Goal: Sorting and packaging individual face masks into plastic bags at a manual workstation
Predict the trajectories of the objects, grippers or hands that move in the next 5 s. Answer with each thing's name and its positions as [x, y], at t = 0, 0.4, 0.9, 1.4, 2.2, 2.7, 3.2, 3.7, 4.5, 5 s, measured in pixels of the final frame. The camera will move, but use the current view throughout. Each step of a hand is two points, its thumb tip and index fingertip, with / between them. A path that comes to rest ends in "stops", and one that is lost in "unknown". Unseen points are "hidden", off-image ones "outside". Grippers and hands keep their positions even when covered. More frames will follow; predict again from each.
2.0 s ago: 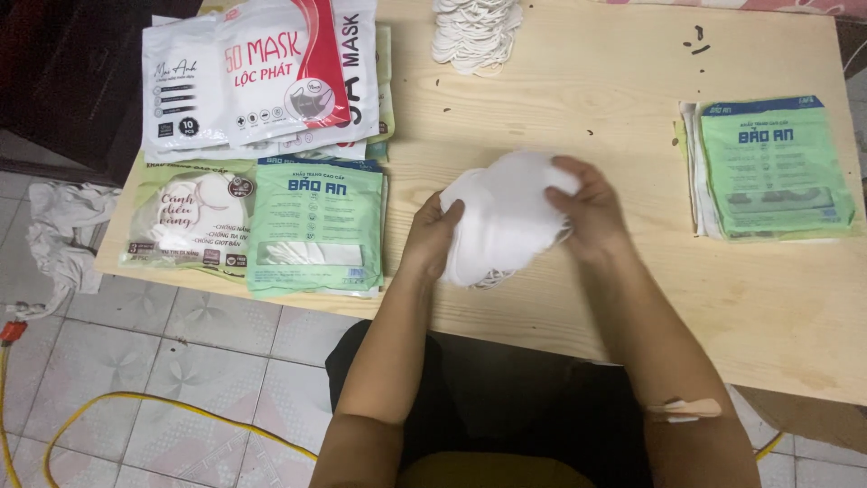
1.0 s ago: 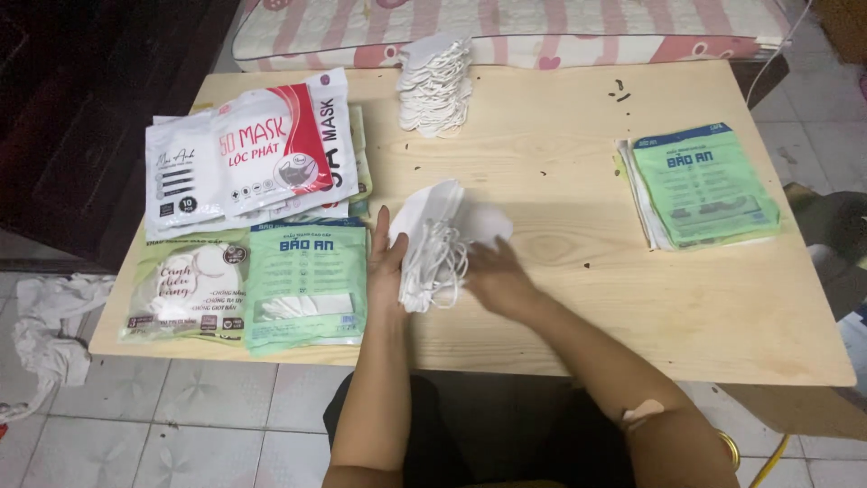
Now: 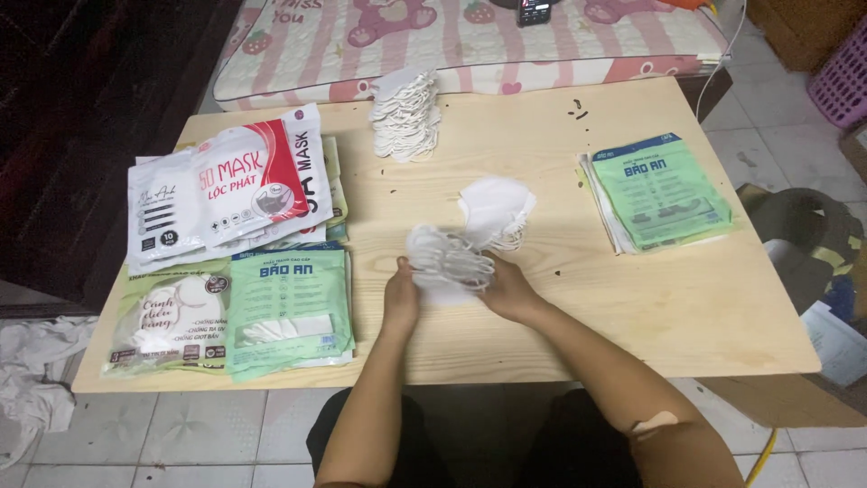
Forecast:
stack of white face masks: [446, 264] [452, 266] [460, 265] [463, 281] [445, 272] [439, 294] stops
left hand: [399, 256]/[422, 267] [417, 266]/[431, 254] [425, 264]/[435, 260] [448, 269]/[450, 266] [408, 243]/[407, 235] [413, 252]/[432, 263] [413, 253]/[439, 268] [416, 248]/[440, 272] [413, 245]/[437, 269] [415, 243]/[438, 264]
right hand: [466, 289]/[462, 263] [465, 294]/[474, 253] [472, 285]/[474, 268] [488, 264]/[475, 245] [455, 287]/[458, 269] [448, 338]/[446, 294] [463, 300]/[453, 281] [455, 316]/[446, 295] [460, 304]/[447, 294] [457, 297]/[442, 281]

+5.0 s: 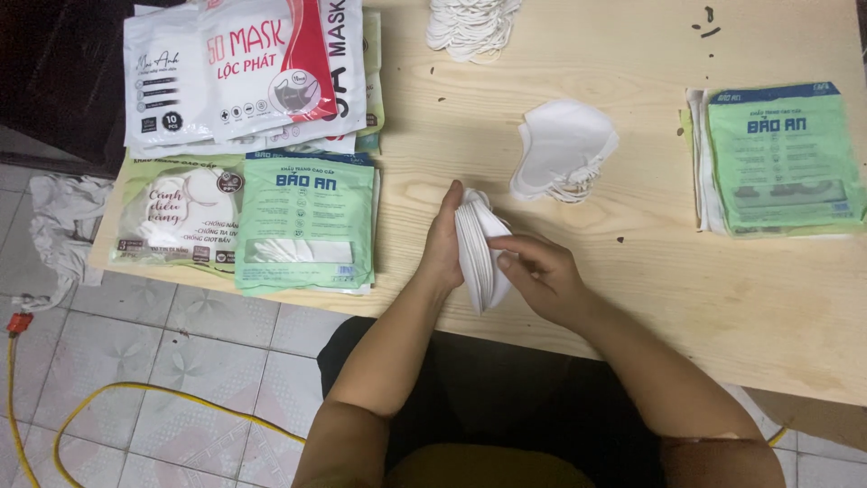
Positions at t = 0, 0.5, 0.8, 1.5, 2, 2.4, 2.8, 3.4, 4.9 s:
stack of white face masks: [481, 251] [482, 250] [484, 250] [485, 250] [485, 249] [484, 249] [484, 249] [485, 248] [605, 135]
left hand: [465, 178]/[486, 209] [461, 181]/[483, 209] [463, 185]/[487, 204] [464, 185]/[485, 202] [465, 186]/[484, 199] [464, 187]/[481, 197] [464, 186]/[483, 197] [464, 186]/[482, 197] [486, 195]/[481, 183]
right hand: [503, 255]/[488, 233] [508, 254]/[495, 230] [499, 266]/[491, 235] [506, 261]/[494, 238] [499, 261]/[492, 235] [501, 260]/[491, 239] [509, 254]/[497, 226] [500, 260]/[490, 233] [630, 185]/[664, 164]

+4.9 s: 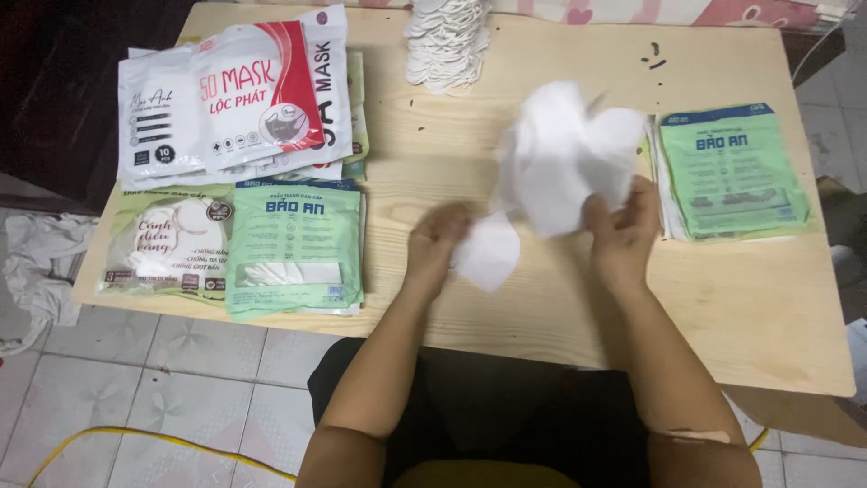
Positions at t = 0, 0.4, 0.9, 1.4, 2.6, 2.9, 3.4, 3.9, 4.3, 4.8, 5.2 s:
stack of white face masks: [569, 156] [472, 212] [385, 194] [404, 199] [369, 198] [370, 200] [493, 222] [545, 215] [515, 268] [521, 263] [510, 253]
green Bao An mask bag: [732, 169] [732, 169] [732, 169] [732, 169] [501, 243] [497, 233] [516, 234] [489, 223] [437, 239] [430, 232] [440, 240]
white folded face mask: [486, 251] [495, 260] [478, 249] [535, 195] stops
left hand: [465, 214]/[460, 204] [485, 250]/[477, 213] [394, 197]/[390, 179] [410, 206]/[402, 181] [380, 204]/[374, 180] [379, 208]/[371, 182] [509, 277]/[480, 220] [472, 265]/[474, 257] [474, 264]/[469, 253] [467, 252]/[468, 232] [476, 257]/[481, 224]
right hand: [595, 199]/[622, 180] [507, 232]/[517, 214] [496, 251]/[511, 215] [586, 192]/[599, 182] [562, 267]/[549, 268] [557, 216]/[548, 211] [500, 251]/[506, 247] [553, 239]/[561, 206] [539, 275]/[530, 242] [545, 265]/[538, 244] [516, 257]/[524, 234]

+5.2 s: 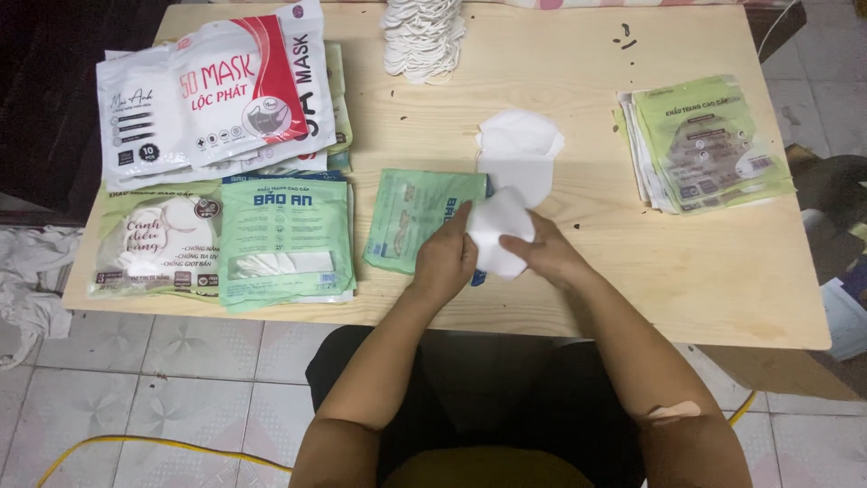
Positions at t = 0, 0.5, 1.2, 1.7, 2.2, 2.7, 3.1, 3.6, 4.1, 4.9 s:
green Bao An mask bag: [427, 224] [449, 215] [479, 296] [487, 252] [482, 238] [369, 251] [288, 233] [241, 235] [208, 257] [199, 254]
green Bao An mask bag: [286, 240] [286, 240] [286, 240] [286, 240] [286, 240] [286, 240] [286, 240] [286, 240] [306, 254] [276, 257]
left hand: [463, 239]/[465, 207] [487, 247]/[499, 211] [493, 255]/[486, 235] [444, 210]/[450, 213] [430, 200]/[436, 199] [510, 406]/[518, 380] [301, 315]/[264, 300] [265, 298]/[260, 266] [255, 328]/[222, 283] [263, 296]/[209, 277]
right hand: [502, 237]/[508, 215] [488, 253]/[490, 233] [503, 286]/[487, 273] [514, 231]/[526, 194] [487, 254]/[500, 220] [382, 252]/[375, 235] [296, 221]/[310, 209] [325, 221]/[335, 195] [373, 240]/[408, 209] [288, 251]/[322, 195]

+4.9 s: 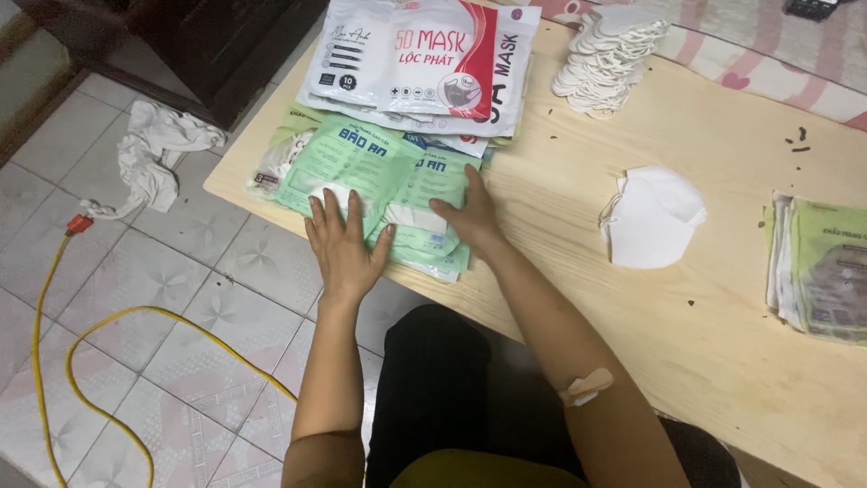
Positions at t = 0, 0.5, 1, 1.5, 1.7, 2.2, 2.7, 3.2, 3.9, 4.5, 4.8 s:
white folded face mask: [648, 228] [648, 228] [662, 197] [650, 237] [629, 236] [632, 208] [622, 215] [638, 232] [646, 233] [624, 230] [637, 235]
white folded face mask: hidden hidden hidden hidden hidden [646, 221] [641, 268] [594, 259] hidden hidden hidden
white folded face mask: hidden hidden hidden hidden hidden hidden hidden hidden [649, 222] [668, 230] [586, 256]
left hand: [392, 231]/[354, 195] [441, 246]/[392, 197] [578, 212]/[576, 195] [617, 265]/[628, 229] [583, 237]/[587, 233] [562, 202]/[569, 201] [560, 211]/[569, 212] [570, 219]/[588, 224] [582, 227]/[594, 224] [564, 217]/[575, 215] [568, 219]/[581, 216]
right hand: [427, 201]/[469, 165] [598, 212]/[610, 192] [642, 219]/[679, 189] [599, 267]/[601, 246] [647, 200]/[651, 189] [646, 221]/[680, 189] [674, 243]/[681, 231] [620, 238]/[622, 236] [650, 226]/[688, 197] [712, 221]/[727, 199] [615, 241]/[619, 214]

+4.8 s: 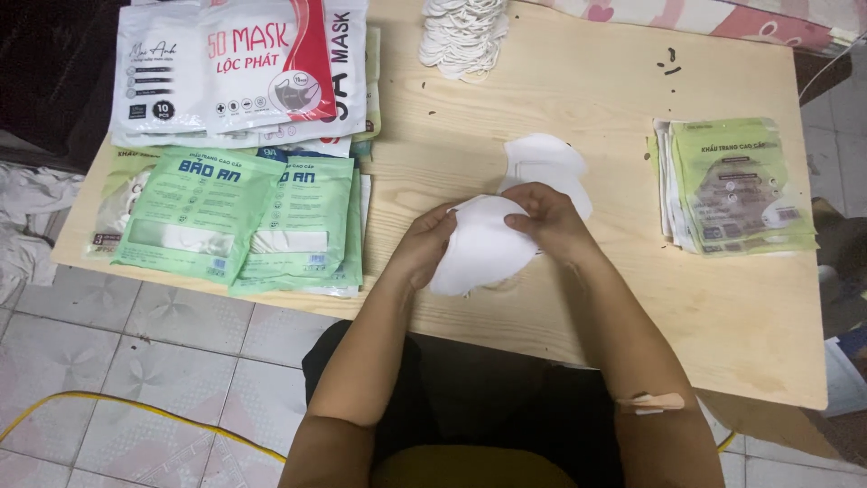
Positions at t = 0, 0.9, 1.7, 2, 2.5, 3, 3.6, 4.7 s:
white folded face mask: hidden [540, 198] [509, 239] [489, 244] hidden hidden hidden hidden
white folded face mask: hidden hidden hidden hidden [535, 197] [536, 199] [570, 171] hidden
white folded face mask: hidden hidden hidden hidden hidden hidden [530, 203] [516, 214]
right hand: [506, 223]/[505, 192] [545, 202]/[581, 163] [529, 206]/[533, 194] [505, 215]/[509, 204] [543, 204]/[573, 170] [560, 192]/[568, 180] [602, 169]/[618, 149] [539, 193]/[541, 179]

